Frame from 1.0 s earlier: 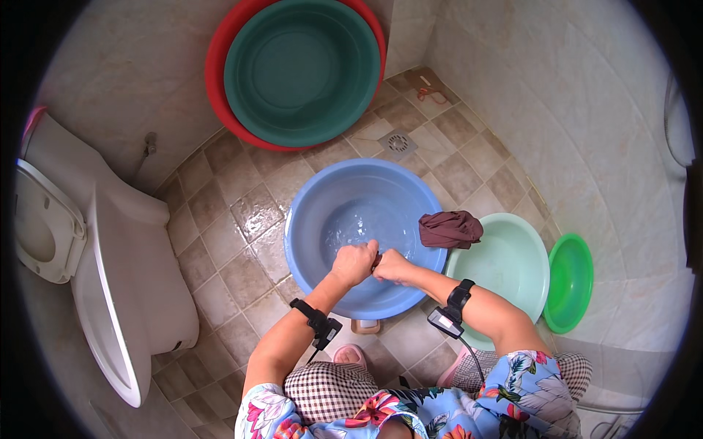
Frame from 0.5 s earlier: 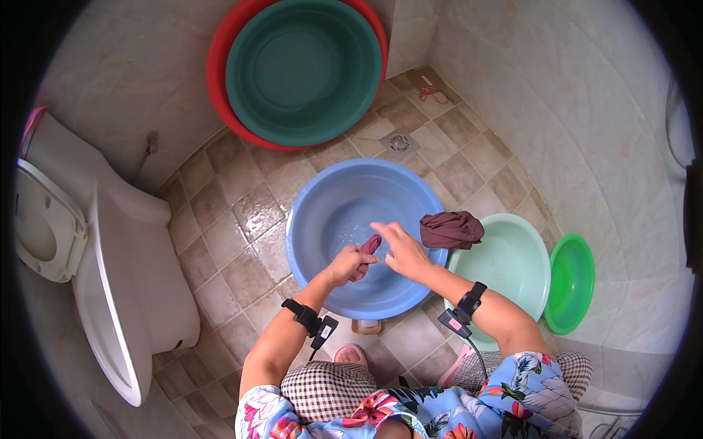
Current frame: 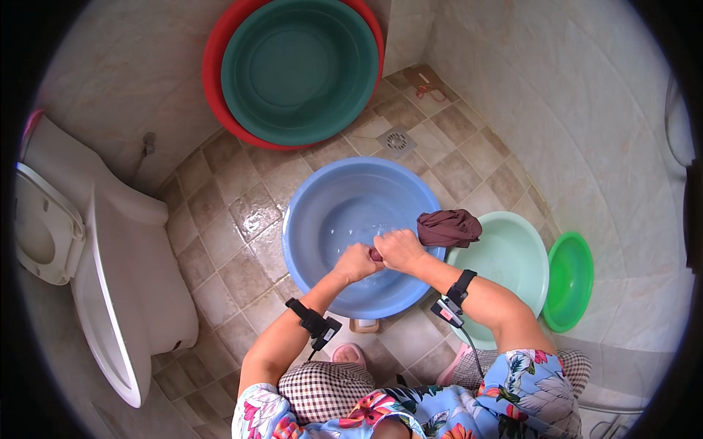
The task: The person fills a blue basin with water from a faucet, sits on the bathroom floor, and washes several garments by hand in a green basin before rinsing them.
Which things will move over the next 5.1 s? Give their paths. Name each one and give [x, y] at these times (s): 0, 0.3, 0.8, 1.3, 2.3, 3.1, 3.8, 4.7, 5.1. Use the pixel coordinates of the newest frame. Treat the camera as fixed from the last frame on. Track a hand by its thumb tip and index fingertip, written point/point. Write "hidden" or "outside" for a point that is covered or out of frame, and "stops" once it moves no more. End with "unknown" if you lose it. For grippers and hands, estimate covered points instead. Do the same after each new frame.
small dusty-pink garment: [376, 255] [375, 259] [373, 265] [339, 219] [344, 213] [404, 168] [416, 248] [464, 248] hidden
dark maroon garment: [448, 228] [448, 228] [448, 228] [448, 228] [448, 228] [461, 220] [489, 268] [488, 284] hidden
left hand: [380, 261]/[372, 264] [369, 257]/[363, 254] [372, 259]/[362, 255] [339, 225]/[330, 223] [350, 230]/[346, 224] [415, 202]/[410, 187] [424, 257]/[423, 252] [475, 265]/[481, 252] unknown
right hand: [382, 251]/[385, 249] [376, 267]/[377, 266] [364, 284]/[374, 282] [364, 254]/[370, 243] [417, 240]/[411, 217] [478, 222]/[471, 190] [510, 270]/[510, 246] [560, 318]/[560, 286] unknown

